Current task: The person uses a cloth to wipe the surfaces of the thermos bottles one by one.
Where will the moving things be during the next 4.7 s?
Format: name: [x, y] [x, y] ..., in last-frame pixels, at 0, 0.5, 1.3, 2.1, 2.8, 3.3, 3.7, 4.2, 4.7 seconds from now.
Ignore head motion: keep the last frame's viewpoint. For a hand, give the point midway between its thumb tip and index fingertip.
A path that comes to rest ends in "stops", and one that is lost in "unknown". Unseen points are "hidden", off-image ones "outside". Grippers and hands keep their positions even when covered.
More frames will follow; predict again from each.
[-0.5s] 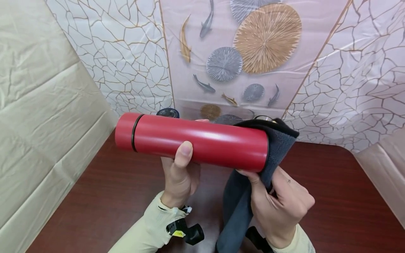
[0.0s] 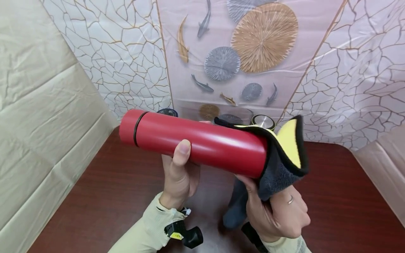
red thermos bottle: [194, 142] [191, 140] [181, 129] [206, 136] [207, 139] [210, 141] stops
gray and yellow cloth: [273, 176] [267, 172] [259, 168] [284, 147] [286, 147] [287, 147] [291, 146] [302, 144] [310, 143]
left hand: [191, 134] [190, 134] [188, 120] [216, 132] [214, 137] [216, 138] [214, 134] [242, 150] [251, 147]

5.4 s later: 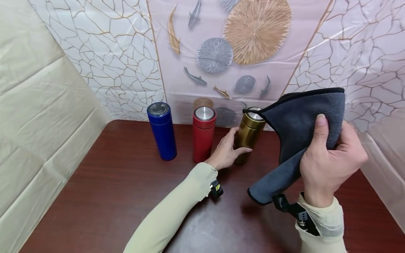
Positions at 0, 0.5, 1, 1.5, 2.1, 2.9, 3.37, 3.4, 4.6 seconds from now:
gold thermos bottle: [248, 137] [252, 118] [200, 108] [185, 115] [162, 108] [224, 146] [211, 134] [207, 132] [240, 160]
gray and yellow cloth: [298, 135] [307, 137] [244, 161] [254, 150] [198, 171] [256, 166] [229, 165] [223, 167] [266, 159]
left hand: [249, 138] [254, 125] [195, 105] [178, 108] [161, 109] [235, 143] [213, 127] [208, 124] [243, 151]
right hand: [323, 115] [334, 121] [256, 154] [262, 137] [204, 177] [267, 131] [236, 151] [230, 154] [278, 126]

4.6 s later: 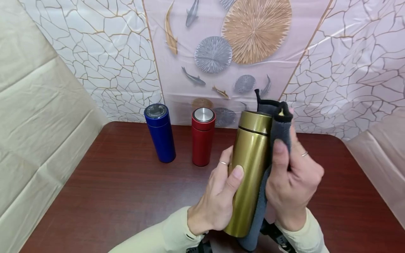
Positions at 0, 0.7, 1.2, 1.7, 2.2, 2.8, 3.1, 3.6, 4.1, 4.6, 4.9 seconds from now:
gold thermos bottle: [248, 175] [170, 120] [233, 162] [225, 155] [164, 118] [174, 115] [165, 116] [192, 131] [244, 172] [189, 130] [170, 121]
gray and yellow cloth: [269, 163] [192, 185] [249, 168] [241, 168] [192, 186] [214, 186] [199, 186] [207, 185] [261, 176] [204, 183] [191, 188]
left hand: [244, 154] [164, 112] [229, 143] [222, 137] [161, 110] [168, 107] [162, 111] [184, 115] [240, 149] [182, 114] [163, 107]
right hand: [281, 128] [200, 188] [257, 142] [249, 149] [198, 187] [219, 174] [204, 190] [212, 176] [275, 133] [208, 175] [198, 186]

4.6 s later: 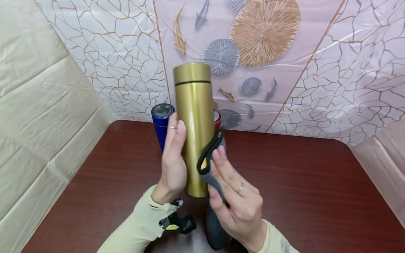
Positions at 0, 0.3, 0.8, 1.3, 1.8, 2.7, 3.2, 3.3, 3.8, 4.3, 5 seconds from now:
gold thermos bottle: [197, 130] [178, 121] [234, 159] [235, 161] [182, 122] [246, 173] [217, 145] [205, 136] [178, 120] [178, 116] [180, 120]
gray and yellow cloth: [211, 183] [199, 187] [249, 172] [251, 162] [197, 187] [266, 169] [231, 173] [218, 180] [203, 187] stops
left hand: [191, 115] [172, 107] [230, 137] [233, 140] [176, 108] [244, 151] [213, 129] [199, 121] [173, 109] [171, 107] [176, 111]
right hand: [216, 175] [205, 185] [257, 145] [257, 149] [204, 189] [275, 138] [233, 165] [220, 175] [209, 180] [210, 185] [207, 185]

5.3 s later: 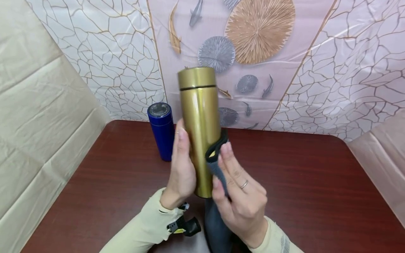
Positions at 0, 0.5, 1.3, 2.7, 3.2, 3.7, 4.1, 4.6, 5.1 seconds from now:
gold thermos bottle: [202, 132] [245, 169] [179, 124] [214, 147] [175, 120] [232, 160] [242, 169] [190, 128] [187, 121]
gray and yellow cloth: [217, 177] [262, 170] [198, 186] [225, 171] [191, 184] [244, 171] [261, 173] [204, 183] [209, 180]
left hand: [195, 117] [241, 148] [173, 112] [210, 130] [167, 109] [228, 141] [240, 150] [185, 115] [181, 110]
right hand: [221, 169] [274, 138] [203, 184] [230, 164] [197, 191] [254, 147] [274, 137] [208, 178] [213, 173]

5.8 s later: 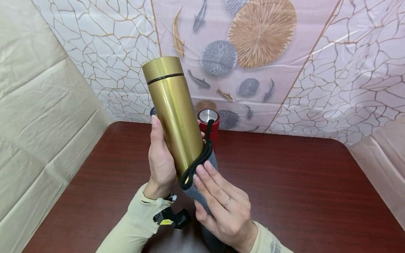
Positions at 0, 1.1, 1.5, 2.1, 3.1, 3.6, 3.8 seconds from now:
gold thermos bottle: [177, 122] [240, 171] [195, 134] [185, 128] [232, 163] [189, 130] [181, 126]
gray and yellow cloth: [196, 187] [256, 173] [208, 183] [199, 184] [247, 172] [198, 185] [194, 188]
left hand: [175, 113] [237, 146] [189, 117] [179, 113] [229, 139] [184, 115] [174, 112]
right hand: [201, 188] [266, 141] [212, 177] [205, 182] [253, 149] [204, 186] [198, 191]

